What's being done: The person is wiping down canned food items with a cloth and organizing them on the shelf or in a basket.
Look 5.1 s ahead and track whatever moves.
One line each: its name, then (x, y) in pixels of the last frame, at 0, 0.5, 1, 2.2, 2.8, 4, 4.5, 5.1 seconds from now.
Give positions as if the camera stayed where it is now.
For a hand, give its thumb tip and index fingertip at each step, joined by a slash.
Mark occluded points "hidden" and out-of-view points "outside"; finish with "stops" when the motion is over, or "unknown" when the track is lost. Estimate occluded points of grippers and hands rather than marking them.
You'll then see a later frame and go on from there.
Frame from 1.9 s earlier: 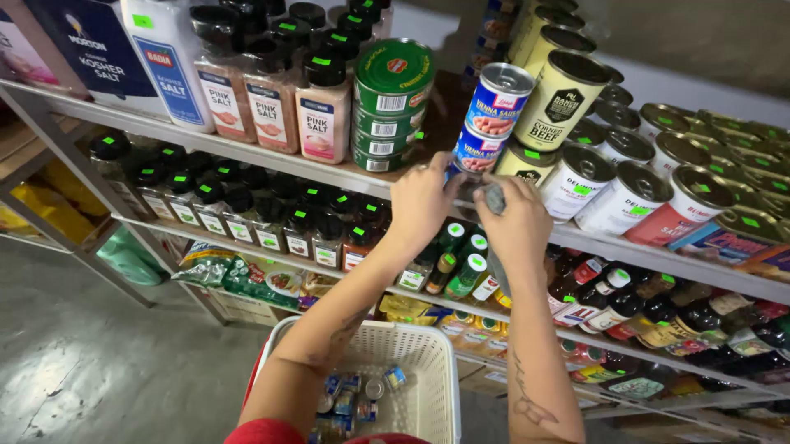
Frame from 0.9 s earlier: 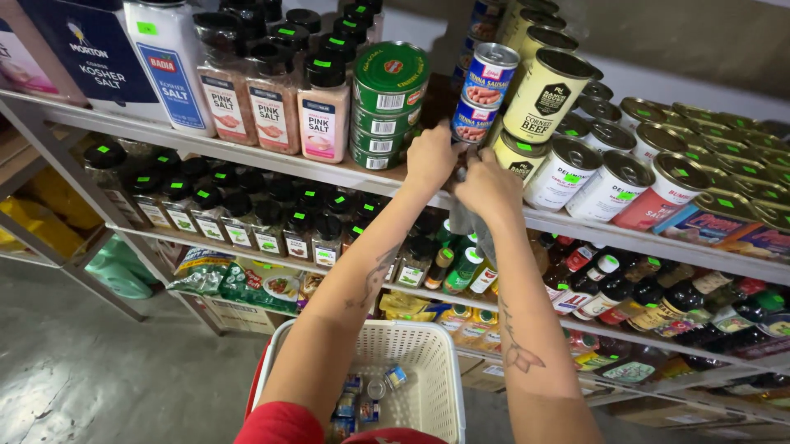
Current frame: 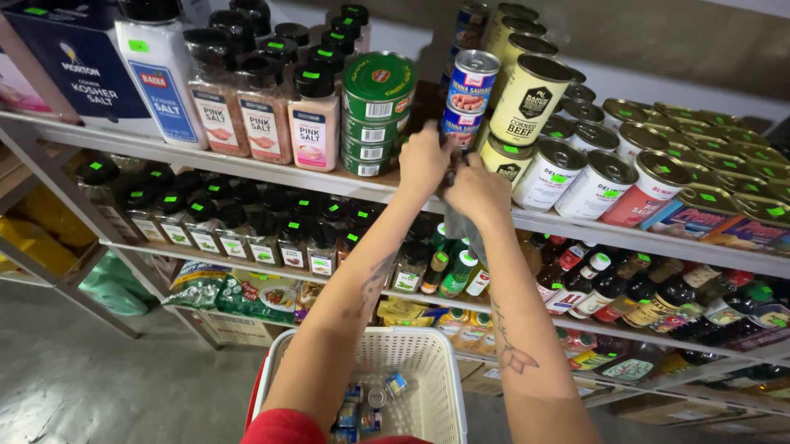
grey cloth: (462, 229) (459, 227) (474, 261) (367, 389) (410, 338) (446, 319) (453, 267) (466, 341)
stack of blue Vienna sausage cans: (465, 111) (467, 110) hidden hidden hidden (453, 145) stops
blue Vienna sausage can: hidden hidden hidden (356, 377) (376, 311) (433, 275) (441, 274) (450, 273)
right hand: (454, 188)/(459, 167) (456, 188)/(460, 164) (485, 214)/(493, 191) (365, 392)/(367, 370) (415, 330)/(415, 300) (465, 301)/(456, 302) (453, 307)/(458, 274) (486, 295)/(481, 287)

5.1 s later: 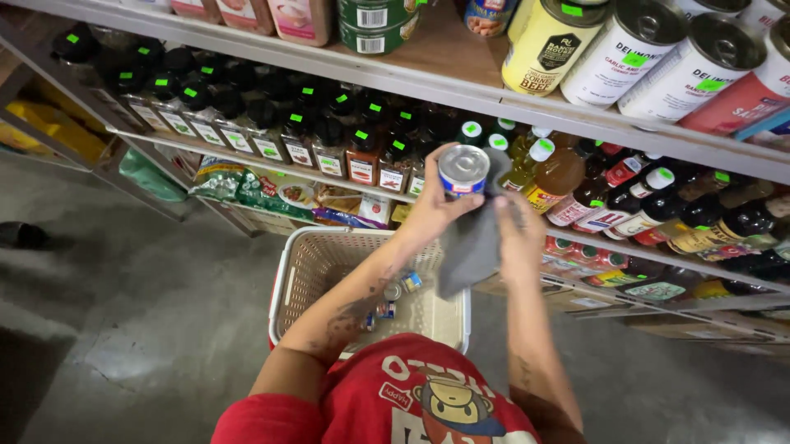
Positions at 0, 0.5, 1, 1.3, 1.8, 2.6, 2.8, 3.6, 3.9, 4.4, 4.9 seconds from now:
grey cloth: (473, 244) (517, 235) (509, 261) (561, 161) (575, 202) (595, 187) (551, 178) (535, 229) (588, 199) (559, 162) (527, 246)
blue Vienna sausage can: (463, 173) (485, 176) (547, 207) (543, 195) (530, 165) (549, 173) (531, 173) (552, 162) (559, 169) (539, 172) (550, 161)
left hand: (488, 204)/(459, 146) (505, 205)/(482, 150) (552, 238)/(555, 166) (555, 227)/(546, 167) (548, 178)/(518, 142) (558, 207)/(553, 147) (546, 201)/(549, 146) (565, 174)/(537, 142) (570, 199)/(560, 135) (553, 194)/(556, 141) (564, 179)/(540, 138)
right hand: (500, 199)/(497, 190) (563, 197)/(558, 197) (558, 193)/(550, 188) (572, 188)/(569, 187) (590, 183)/(580, 180) (592, 185)/(595, 174) (553, 200)/(550, 192) (570, 184)/(574, 170) (600, 183)/(602, 179) (549, 181)/(551, 168) (564, 182)/(565, 168)

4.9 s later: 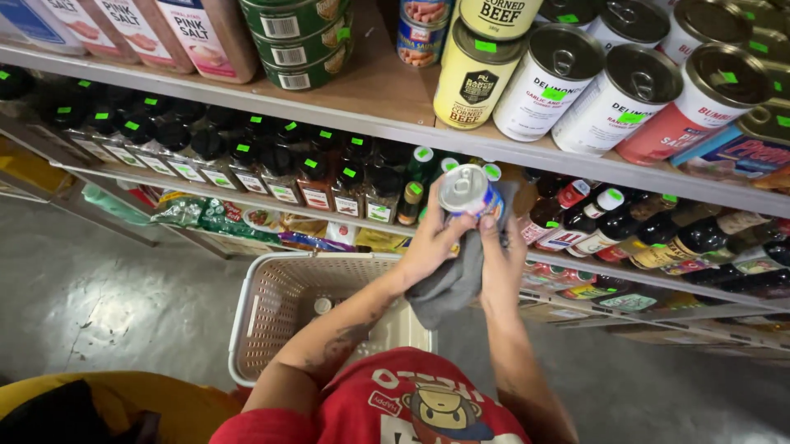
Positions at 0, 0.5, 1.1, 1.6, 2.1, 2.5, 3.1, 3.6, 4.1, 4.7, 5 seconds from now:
grey cloth: (452, 281) (506, 209) (508, 205) (481, 239) (530, 270) (512, 211) (533, 253) (477, 142) (442, 196) stops
blue Vienna sausage can: (469, 195) (484, 212) (490, 217) (481, 193) (498, 214) (498, 216) (494, 202) (446, 89) (417, 70) stops
left hand: (480, 214)/(461, 170) (496, 244)/(495, 180) (494, 247)/(496, 189) (467, 189)/(480, 185) (508, 254)/(508, 189) (506, 258)/(511, 195) (508, 243)/(503, 177) (451, 141)/(433, 48) (420, 98)/(401, 46) (417, 106)/(396, 56) (417, 108)/(396, 57)
right hand: (484, 216)/(488, 201) (501, 224)/(503, 212) (501, 225)/(499, 219) (484, 264)/(482, 257) (545, 238)/(552, 231) (495, 240)/(496, 224) (532, 237)/(545, 207) (447, 140)/(486, 98) (408, 162)/(423, 98) (408, 154)/(428, 102) (410, 152)/(426, 97)

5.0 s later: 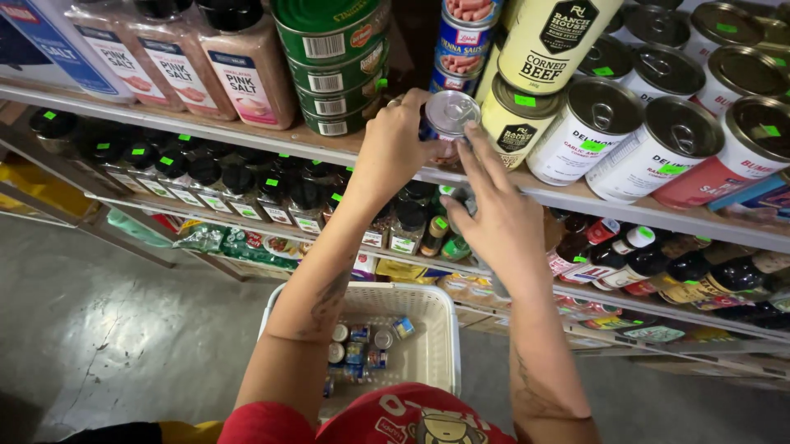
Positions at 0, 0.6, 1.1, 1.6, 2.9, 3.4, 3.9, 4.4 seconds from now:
grey cloth: (475, 241) (480, 251) (482, 255) (492, 257) (484, 255) (493, 260) (487, 254) (487, 265)
stack of blue Vienna sausage cans: (463, 44) (463, 44) (463, 44) (472, 10) (464, 54) stops
left hand: (447, 152)/(425, 103) (441, 151)/(429, 103) (448, 153)/(430, 106) (481, 24)/outside (459, 135)/(447, 88) (445, 149)/(437, 94) (444, 152)/(440, 98) (449, 147)/(425, 92)
right hand: (443, 200)/(460, 147) (450, 208)/(462, 151) (453, 208)/(463, 168) (436, 198)/(450, 133) (453, 198)/(463, 151) (460, 201)/(466, 147) (457, 201)/(467, 162) (450, 204)/(457, 152)

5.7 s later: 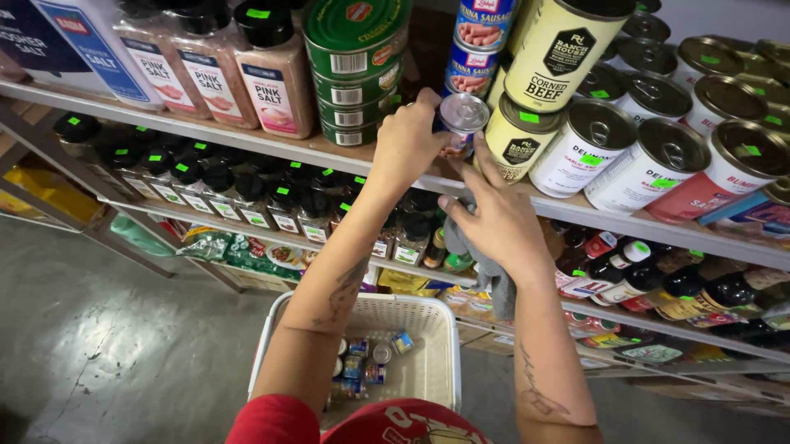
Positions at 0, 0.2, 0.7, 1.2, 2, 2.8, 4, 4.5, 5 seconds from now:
grey cloth: (481, 259) (480, 261) (480, 269) (429, 287) (392, 372) (376, 296) (425, 298) (441, 294) (419, 316)
blue Vienna sausage can: (460, 123) (461, 123) (457, 125) hidden hidden hidden (441, 122) stops
blue Vienna sausage can: (381, 354) (381, 354) (381, 354) (381, 354) hidden (366, 311) (417, 258) (399, 274) (376, 252)
left hand: (452, 140)/(433, 110) (452, 139)/(433, 109) (452, 138)/(432, 104) (433, 208)/(433, 198) (384, 344)/(389, 334) (359, 289)/(369, 305) (408, 222)/(420, 229) (436, 291)/(414, 225) (423, 266)/(398, 209)
right hand: (443, 203)/(452, 166) (444, 201)/(454, 163) (444, 200)/(463, 173) (433, 270)/(439, 260) (404, 349)/(423, 354) (375, 295)/(373, 285) (421, 270)/(444, 222) (442, 252)/(435, 237) (419, 268)/(412, 262)

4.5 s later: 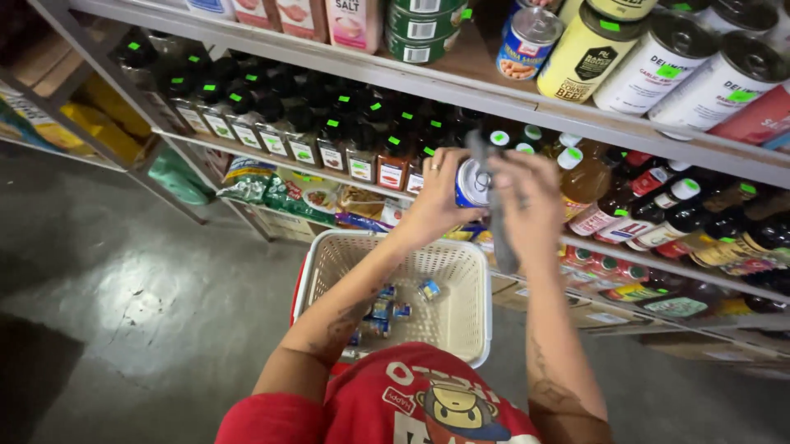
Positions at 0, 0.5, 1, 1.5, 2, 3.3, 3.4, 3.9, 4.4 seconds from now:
grey cloth: (496, 216) (479, 231) (450, 232) (482, 204) (479, 185) (519, 189) (497, 204) (464, 235) (493, 222)
blue Vienna sausage can: (473, 184) (460, 161) (460, 149) (466, 169) hidden (466, 165) (471, 163) (493, 154) (494, 190)
left hand: (489, 217)/(473, 154) (480, 191)/(462, 135) (447, 143)/(465, 145) (480, 168)/(484, 165) (475, 189)/(473, 151) (482, 171)/(463, 141) (478, 153)/(464, 143) (508, 176)/(490, 130) (480, 205)/(503, 158)
right hand: (500, 177)/(495, 163) (481, 188)/(475, 183) (462, 190)/(454, 173) (510, 166)/(503, 153) (472, 191)/(479, 174) (545, 168)/(555, 159) (518, 172)/(532, 148) (518, 176)/(499, 175) (509, 143)/(518, 137)

